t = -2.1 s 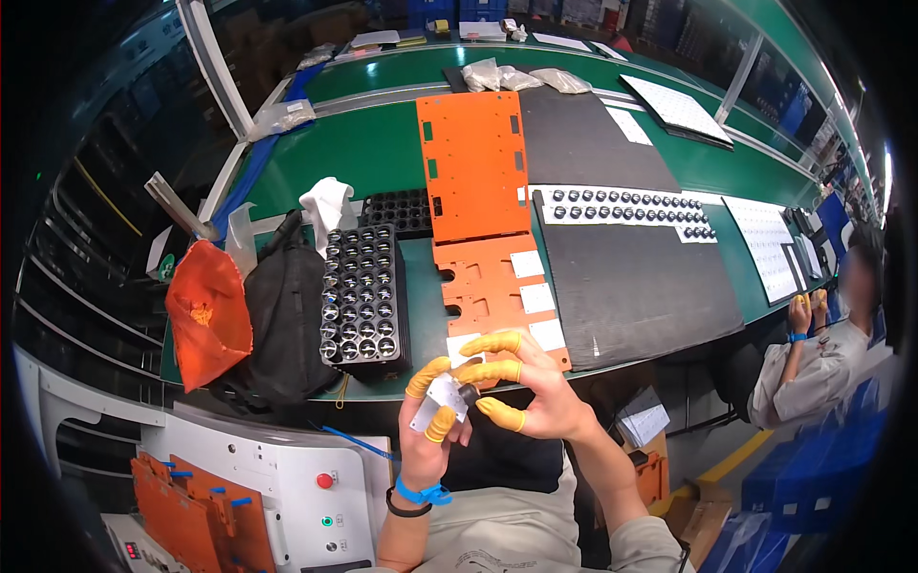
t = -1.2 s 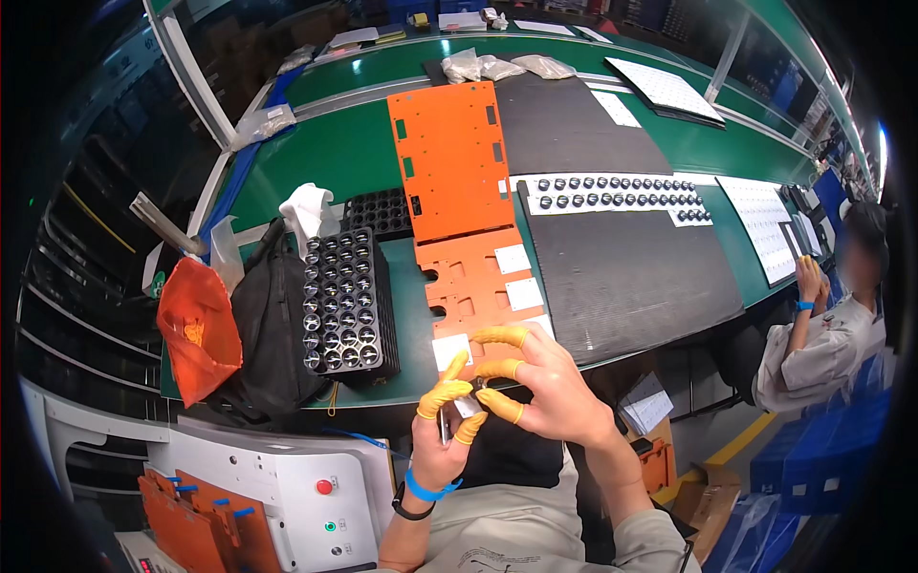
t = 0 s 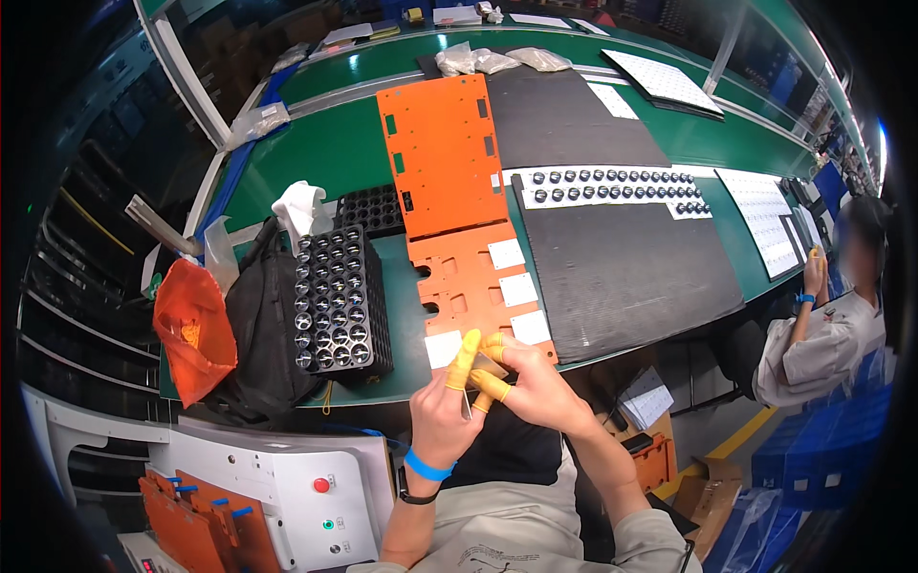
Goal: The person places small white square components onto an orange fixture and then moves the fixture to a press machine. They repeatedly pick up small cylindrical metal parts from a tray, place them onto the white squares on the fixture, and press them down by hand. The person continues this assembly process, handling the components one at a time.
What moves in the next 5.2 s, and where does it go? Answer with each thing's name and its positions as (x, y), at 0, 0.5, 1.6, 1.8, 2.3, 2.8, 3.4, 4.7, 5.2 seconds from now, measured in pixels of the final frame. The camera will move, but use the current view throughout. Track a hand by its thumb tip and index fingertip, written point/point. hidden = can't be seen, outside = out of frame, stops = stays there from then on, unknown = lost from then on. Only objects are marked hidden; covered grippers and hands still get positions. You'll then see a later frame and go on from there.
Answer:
white square plate: (471, 374) (485, 359) (426, 312) (429, 312) (432, 311) stops
white square plate: (466, 405) (436, 393) hidden hidden hidden hidden hidden hidden hidden
left hand: (488, 388)/(470, 336) (471, 376)/(462, 353) (415, 319)/(409, 320) (419, 321)/(409, 321) (421, 319)/(414, 323) (423, 320)/(414, 321) (433, 332)/(410, 306) (437, 448)/(432, 430) (461, 446)/(460, 422)
right hand: (478, 379)/(476, 368) (484, 365)/(473, 349) (471, 360)/(496, 304) (469, 362)/(492, 306) (466, 368)/(481, 315) (465, 368)/(477, 318) (463, 367)/(474, 322) (319, 363)/(331, 343) (315, 357)/(326, 336)

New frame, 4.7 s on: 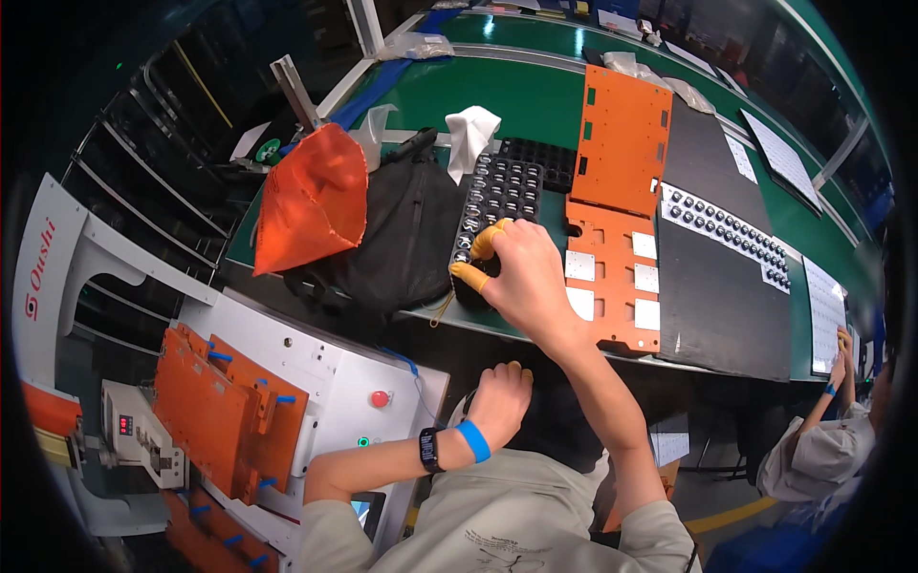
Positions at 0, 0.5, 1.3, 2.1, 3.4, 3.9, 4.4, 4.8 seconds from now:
white square plate: hidden hidden (553, 353) (570, 349) hidden (634, 324) (610, 261) (571, 229)
small black cylindrical part: hidden (474, 262) (576, 358) (562, 361) hidden hidden hidden hidden
left hand: (511, 399)/(515, 379) (529, 405)/(538, 382) (532, 332)/(561, 327) (564, 358)/(566, 332) (626, 365)/(626, 331) (622, 318)/(614, 313) (600, 258)/(584, 251) (563, 228)/(551, 225)
right hand: (463, 269)/(486, 254) (462, 263)/(484, 246) (577, 370)/(587, 347) (564, 376)/(572, 355) (592, 352)/(607, 343) (622, 331)/(626, 319) (611, 351)/(642, 310) (583, 375)/(619, 325)

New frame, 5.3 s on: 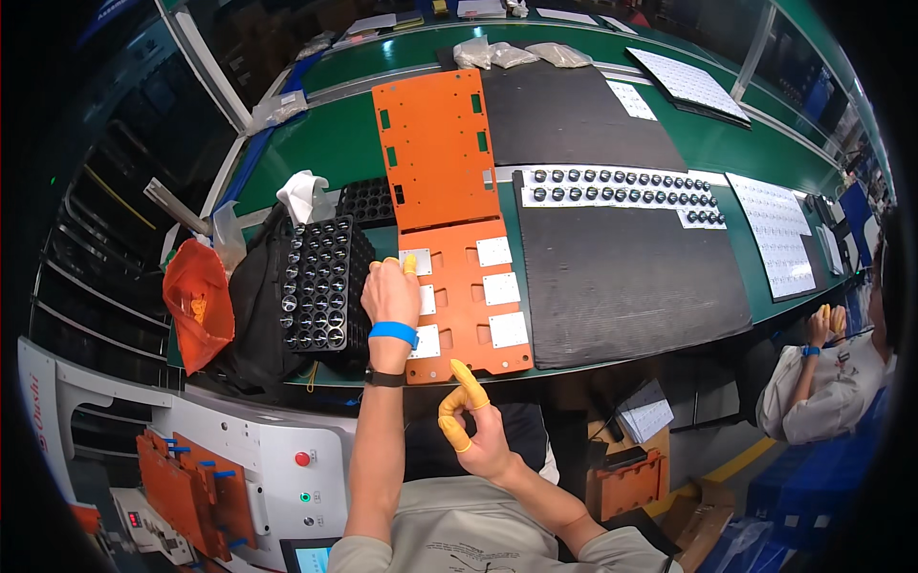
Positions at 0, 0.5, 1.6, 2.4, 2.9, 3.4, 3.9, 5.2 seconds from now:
orange hinged fixture: (450, 225) (450, 225) (450, 225) (466, 219) (463, 276) (457, 294) (479, 277) hidden
left hand: (405, 264)/(397, 272) (411, 273)/(405, 279) (421, 321)/(408, 295) (476, 335)/(441, 303) (450, 367)/(413, 331) (462, 376)/(423, 347) (468, 352)/(434, 340) outside
right hand: (437, 419)/(453, 363) (431, 390)/(432, 346) (448, 416)/(441, 398) (508, 144)/(528, 127) (532, 199)/(532, 185) (513, 353)/(512, 295) (542, 276)/(532, 271) outside

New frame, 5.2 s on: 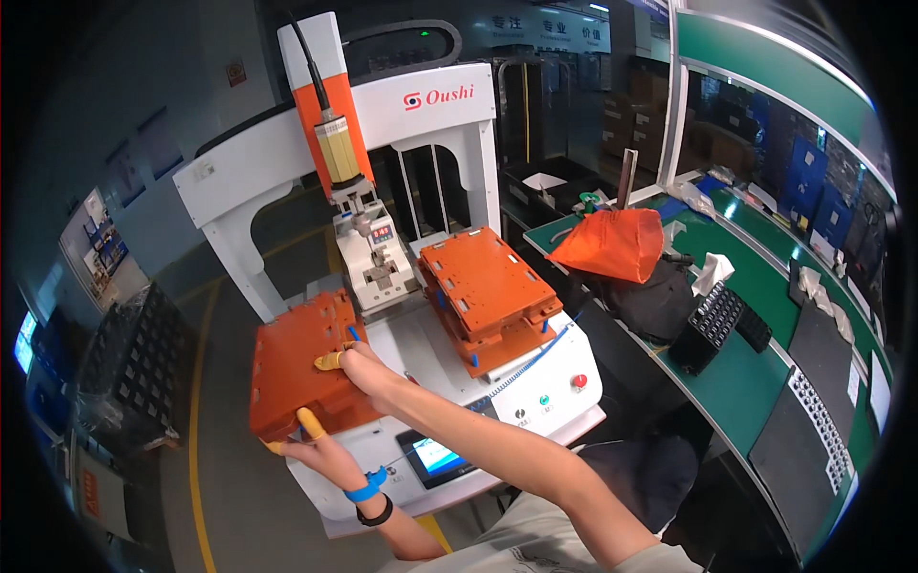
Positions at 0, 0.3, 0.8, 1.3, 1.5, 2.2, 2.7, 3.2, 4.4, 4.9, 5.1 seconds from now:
orange hinged fixture: (306, 365) (303, 338) (329, 315) (378, 314) (378, 314) (378, 314) (378, 314) (378, 314) hidden hidden hidden
orange hinged fixture: (486, 282) (486, 282) (486, 282) (483, 284) (483, 286) (474, 290) (491, 303) (540, 313) (742, 399) stops
left hand: (293, 415)/(257, 424) (321, 384)/(263, 408) (324, 383)/(270, 401) (369, 466)/(334, 474) (395, 474)/(359, 479) (423, 450)/(392, 444) (473, 365)/(483, 333) (513, 398)/(498, 356) (692, 413)/(696, 408) (691, 429)/(689, 407) (689, 429)/(691, 406)
right hand: (319, 359)/(310, 356) (320, 346)/(312, 345) (375, 315)/(374, 300) (504, 345)/(494, 295) (507, 334)/(491, 296) (496, 313)/(479, 289) (509, 347)/(498, 318) (574, 380)/(564, 340) (721, 451)/(740, 411) (713, 447)/(737, 416) (710, 442)/(737, 416)

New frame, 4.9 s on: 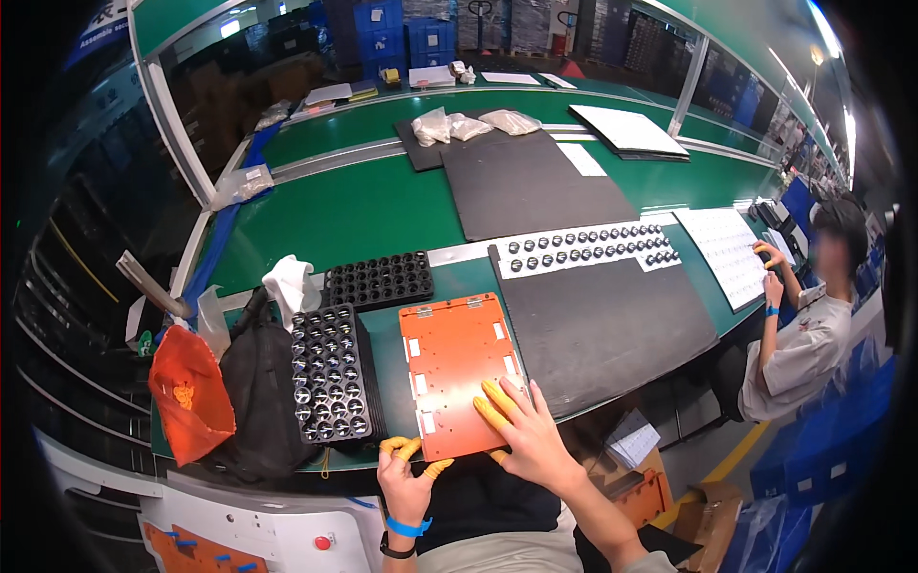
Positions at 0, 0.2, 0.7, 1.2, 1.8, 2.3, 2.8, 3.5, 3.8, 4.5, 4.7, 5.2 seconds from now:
orange hinged fixture: (462, 375) (460, 372) (462, 366) (454, 304) (455, 313) stops
white square plate with black cylinder: hidden hidden hidden (496, 330) (496, 330) (500, 328) (604, 267) (600, 328) (624, 299) (635, 274) (634, 269) (638, 267)
white square plate with black cylinder: hidden hidden hidden (506, 365) (506, 365) (506, 365) (603, 301) (573, 326) stops
right hand: (493, 445)/(481, 402) (485, 444)/(480, 399) (491, 393)/(500, 344) (469, 245)/(473, 245) (503, 319)/(523, 306) (508, 331)/(521, 338) (605, 269)/(617, 276) (600, 331)/(614, 321) (630, 305)/(630, 294) (635, 277)/(640, 265) (635, 271)/(640, 260) (636, 268)/(642, 258)

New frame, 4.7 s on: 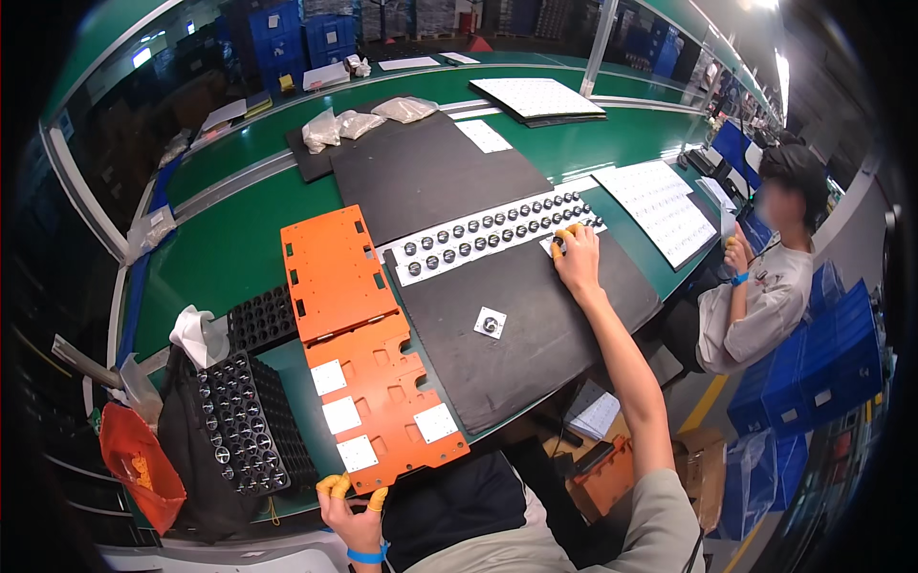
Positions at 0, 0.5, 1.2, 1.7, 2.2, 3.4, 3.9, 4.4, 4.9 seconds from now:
white square plate with black cylinder: (489, 322) (489, 322) (490, 323) (551, 275) (549, 251) (539, 245) stops
right hand: (555, 246)/(559, 233) (557, 242)/(562, 230) (489, 318)/(501, 308) (546, 277)/(559, 268) (557, 251)/(552, 238) (529, 253)/(530, 243) (443, 415)/(468, 411) (445, 415)/(462, 419) (440, 412)/(459, 417)

